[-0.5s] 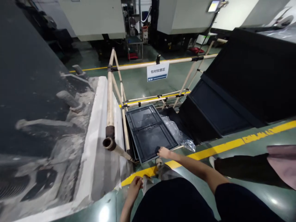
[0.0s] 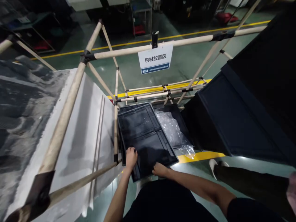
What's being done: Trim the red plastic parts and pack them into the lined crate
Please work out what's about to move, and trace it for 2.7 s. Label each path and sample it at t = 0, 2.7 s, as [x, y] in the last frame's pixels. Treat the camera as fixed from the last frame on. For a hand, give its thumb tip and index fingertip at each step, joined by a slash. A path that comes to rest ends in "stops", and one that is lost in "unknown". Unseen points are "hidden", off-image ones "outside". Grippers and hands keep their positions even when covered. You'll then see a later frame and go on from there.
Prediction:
left hand: [136, 153]/[137, 152] [119, 126]/[119, 126]
right hand: [153, 173]/[155, 172] [176, 128]/[178, 128]

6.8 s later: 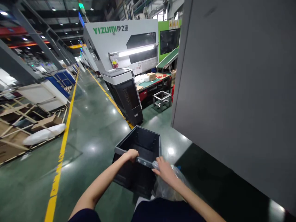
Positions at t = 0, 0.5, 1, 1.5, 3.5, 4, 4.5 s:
dark plastic crate: [139, 159] [145, 116] [158, 91] [164, 81] [165, 86] stops
clear plastic liner bag: [171, 184] [163, 125] [168, 98] [170, 83] hidden [164, 70] [164, 66]
left hand: [133, 164]/[137, 162] [141, 119]/[144, 119] [152, 91]/[154, 93] [159, 81]/[161, 81] unknown
right hand: [155, 170]/[155, 163] [150, 123]/[151, 123] [160, 98]/[160, 97] [166, 81]/[167, 81] [164, 69]/[162, 68] [164, 67]/[165, 69] [165, 63]/[166, 64]

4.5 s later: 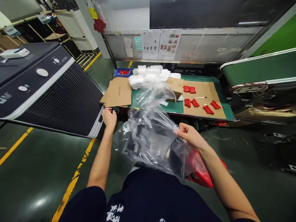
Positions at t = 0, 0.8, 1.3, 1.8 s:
clear plastic liner bag: [155, 136] [170, 150] [179, 153] [172, 133]
left hand: [125, 109]/[128, 113] [140, 138]/[143, 136] [129, 107]/[129, 108] unknown
right hand: [169, 133]/[178, 135] [177, 147]/[178, 160] outside [178, 151]/[180, 148]

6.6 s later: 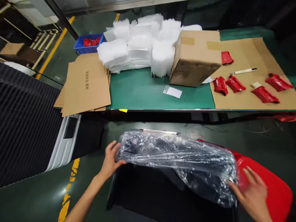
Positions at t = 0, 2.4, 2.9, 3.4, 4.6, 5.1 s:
clear plastic liner bag: [178, 159] [173, 177] [170, 176] hidden [191, 187] [188, 176]
right hand: [228, 176]/[234, 163] [219, 161]/[216, 165] unknown

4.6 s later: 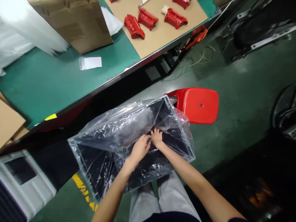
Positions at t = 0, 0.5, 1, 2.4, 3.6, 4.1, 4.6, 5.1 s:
clear plastic liner bag: [134, 148] [133, 145] [135, 143] [127, 142] [131, 149] stops
printed brown cardboard sheet: [8, 123] [8, 123] [8, 123] [8, 123] hidden [137, 152] [144, 145] [143, 138]
left hand: [147, 143]/[150, 137] [146, 128]/[148, 123] [123, 148]/[123, 144] [48, 159]/[59, 155] unknown
right hand: [151, 136]/[150, 132] [156, 130]/[154, 127] [153, 126]/[152, 123] [102, 172]/[104, 174] unknown

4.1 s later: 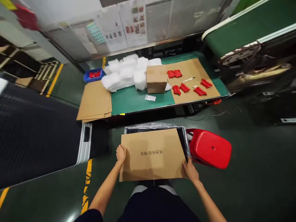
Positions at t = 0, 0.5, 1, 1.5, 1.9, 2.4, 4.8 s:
dark plastic crate: [157, 142] [157, 142] [157, 142] [157, 142] [157, 142] [157, 142] [163, 152]
clear plastic liner bag: [156, 127] [156, 127] [156, 127] [156, 127] [156, 127] [156, 127] [161, 151]
printed brown cardboard sheet: [153, 154] [157, 154] [157, 151] [157, 152] [156, 148] [156, 148] [156, 146]
left hand: [125, 146]/[123, 145] [142, 144]/[140, 140] [143, 142]/[142, 141] [144, 143]/[143, 143] [148, 159]/[152, 156] [141, 146]/[140, 142] [142, 150]/[141, 148]
right hand: [185, 163]/[186, 159] [168, 145]/[168, 141] [166, 145]/[168, 143] [166, 145]/[167, 144] [161, 157]/[159, 156] [169, 145]/[168, 142] [186, 149]/[193, 154]

